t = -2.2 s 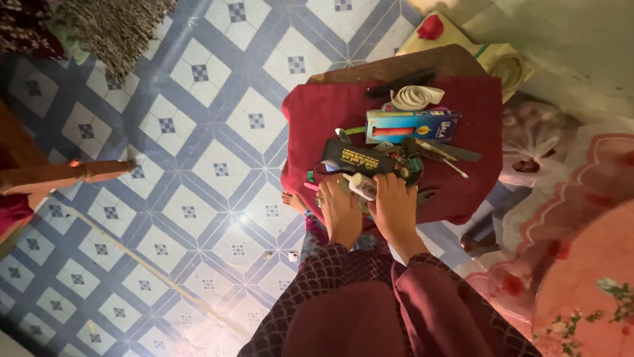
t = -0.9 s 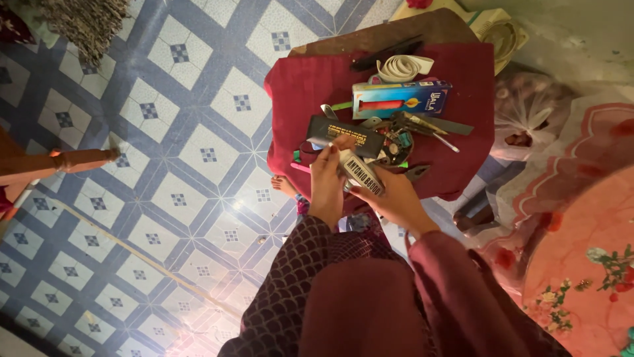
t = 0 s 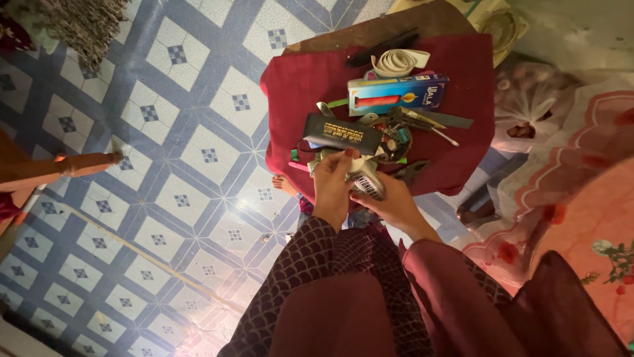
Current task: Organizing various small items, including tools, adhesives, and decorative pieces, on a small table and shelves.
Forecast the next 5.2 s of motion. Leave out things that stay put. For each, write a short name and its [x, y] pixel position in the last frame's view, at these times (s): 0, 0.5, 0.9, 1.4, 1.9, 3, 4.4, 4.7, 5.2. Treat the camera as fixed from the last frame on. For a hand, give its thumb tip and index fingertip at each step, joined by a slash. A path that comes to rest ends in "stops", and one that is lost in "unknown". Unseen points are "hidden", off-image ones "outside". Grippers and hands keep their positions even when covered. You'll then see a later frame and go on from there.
white glue tube: [368, 182] [371, 180] [371, 181] [377, 181] [381, 169] [344, 162] [358, 132] [352, 127] [352, 127]
small round bowl of trinkets: [389, 140] [389, 140] [389, 140] [389, 140] [389, 140] [396, 152] [446, 156] [412, 150] [363, 148]
left hand: [348, 151]/[351, 156] [350, 153]/[361, 154] [350, 149]/[365, 152] [363, 150]/[373, 151] [355, 147]/[365, 146] [353, 175]/[329, 139] [376, 147]/[362, 118] [382, 150]/[385, 139] [336, 150]/[336, 132]
right hand: [352, 196]/[358, 183] [354, 199]/[359, 188] [354, 198]/[358, 193] [357, 192]/[370, 183] [362, 182]/[377, 168] [422, 156]/[421, 149] [480, 168]/[475, 153] [444, 161]/[439, 149] [412, 169]/[413, 160]

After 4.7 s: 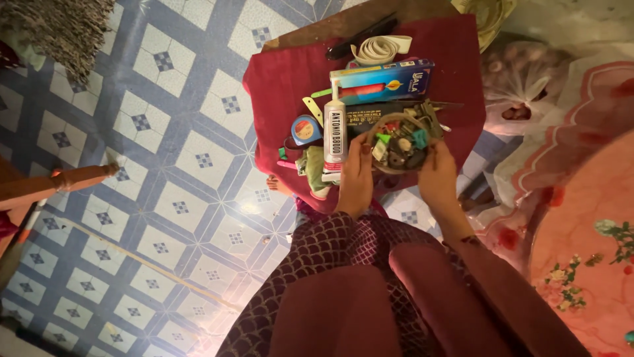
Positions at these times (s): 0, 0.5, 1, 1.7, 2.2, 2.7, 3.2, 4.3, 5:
small round bowl of trinkets: [398, 144] [349, 145] [348, 158] [356, 156] [362, 159] [366, 157] [371, 169] [321, 164] [275, 135]
small bright green plastic piece: [387, 159] [387, 159] [393, 158] [376, 157] [371, 156] [375, 153] [384, 167] [321, 163] [271, 125]
left hand: [367, 146]/[370, 134] [324, 149]/[323, 132] [321, 151]/[327, 139] [332, 147]/[340, 134] [342, 147]/[351, 135] [339, 144]/[352, 134] [352, 145]/[368, 143] [304, 139]/[322, 138] [242, 137]/[257, 125]
right hand: [432, 153]/[426, 141] [401, 163]/[402, 154] [403, 156]/[404, 152] [372, 147]/[368, 143] [366, 142]/[367, 137] [391, 145]/[387, 139] [385, 135]/[382, 129] [353, 127]/[350, 134] [309, 95]/[310, 89]

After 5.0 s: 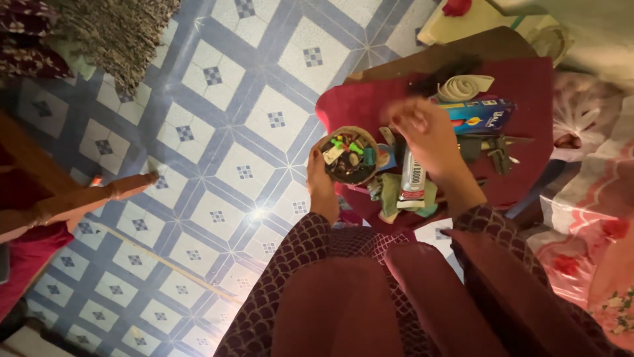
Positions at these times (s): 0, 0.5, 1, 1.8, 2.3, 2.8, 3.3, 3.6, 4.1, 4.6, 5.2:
small round bowl of trinkets: [350, 156] [356, 153] [392, 145] [342, 136] [320, 146] [327, 142] [349, 152] [383, 163] [531, 141] hidden hidden
small bright green plastic piece: [356, 149] [363, 144] [402, 136] [348, 125] [322, 135] [334, 133] [358, 143] [398, 157] [603, 135] hidden hidden
left hand: [313, 155]/[326, 143] [321, 147]/[332, 134] [383, 149]/[369, 122] [340, 154]/[326, 127] [310, 164]/[303, 134] [314, 155]/[311, 129] [336, 160]/[335, 130] [359, 161]/[368, 127] [462, 77]/[471, 43] unknown
right hand: [394, 120]/[394, 113] [404, 122]/[413, 104] [421, 139]/[415, 126] [428, 161]/[422, 143] [379, 174]/[376, 165] [374, 156]/[374, 154] [392, 129]/[376, 128] [418, 141]/[406, 129] [604, 95]/[582, 72] unknown

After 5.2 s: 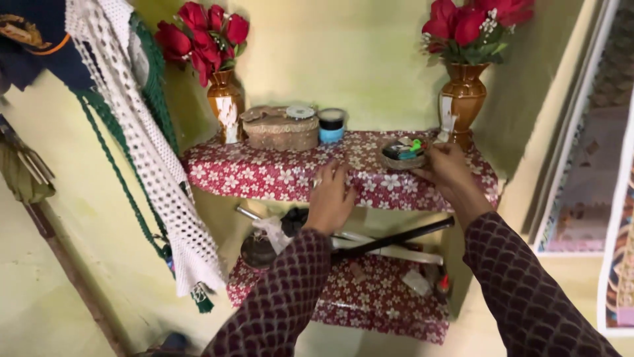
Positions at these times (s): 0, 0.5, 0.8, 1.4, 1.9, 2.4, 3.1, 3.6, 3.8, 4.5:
small round bowl of trinkets: [403, 153] [390, 156] [394, 148] [393, 141] [388, 149] [387, 132] hidden hidden hidden hidden
small bright green plastic piece: [415, 146] [397, 150] [399, 141] [397, 134] [393, 131] [389, 129] hidden hidden hidden hidden
left hand: [353, 190]/[347, 166] [350, 163]/[342, 153] [352, 163]/[342, 150] [350, 161]/[342, 149] [353, 169]/[342, 157] [356, 171]/[360, 142] outside outside outside outside
right hand: [429, 144]/[428, 144] [389, 174]/[405, 142] [407, 161]/[418, 140] [400, 155]/[402, 155] [401, 156]/[392, 149] [374, 178]/[356, 164] outside outside outside outside

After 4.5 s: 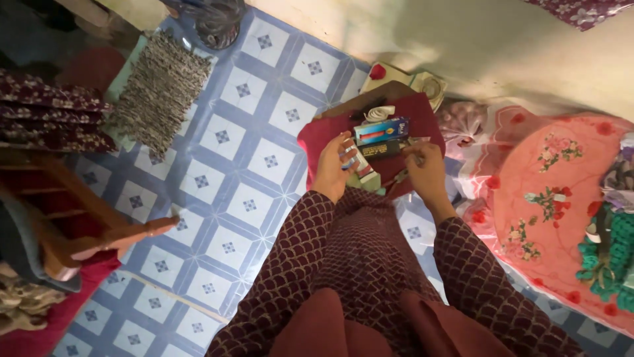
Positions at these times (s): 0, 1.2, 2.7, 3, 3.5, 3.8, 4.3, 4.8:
white glue tube: [357, 159] [357, 159] [357, 159] [357, 159] [357, 159] [371, 173] [374, 172] [375, 170]
black case with gold lettering: [378, 150] [378, 150] [398, 175] [395, 171] [408, 169] stops
left hand: [340, 138]/[349, 134] [359, 190]/[362, 182] [370, 184]/[362, 175] [365, 182]/[366, 179] [364, 178]/[369, 178] [374, 202]/[377, 198] [381, 174]/[372, 175] [378, 170]/[377, 176]
right hand: [408, 157]/[408, 151] [418, 184]/[418, 180] [411, 187]/[406, 164] [404, 187]/[401, 164] [383, 170]/[385, 162] [376, 180]/[375, 179] [379, 187]/[380, 177] [378, 189]/[376, 184]

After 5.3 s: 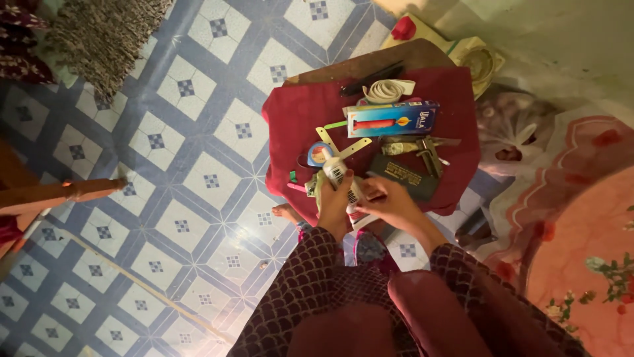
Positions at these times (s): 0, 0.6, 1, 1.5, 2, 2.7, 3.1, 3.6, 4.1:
white glue tube: [343, 181] [337, 190] [337, 188] [343, 186] [344, 181] [361, 177] [364, 181] [357, 183] [350, 182]
black case with gold lettering: [403, 177] [383, 176] [386, 157] stops
gold foil cone: [401, 148] [401, 148] [398, 153] [398, 161] [416, 149] [420, 154] [424, 164] [426, 156] [423, 163]
left hand: [351, 170]/[340, 167] [349, 179]/[341, 175] [350, 178]/[343, 174] [359, 184]/[347, 180] [361, 176]/[352, 175] [380, 180]/[378, 176] [386, 181]/[379, 177] [377, 184]/[370, 183] [359, 171]/[355, 169]
right hand: [359, 208]/[361, 187] [386, 197]/[394, 167] [400, 173]/[399, 151] [402, 159]/[399, 152] [423, 138]/[428, 139] [436, 140]/[433, 143] [406, 168]/[400, 171] [410, 159]/[403, 166] [406, 165]/[398, 172]

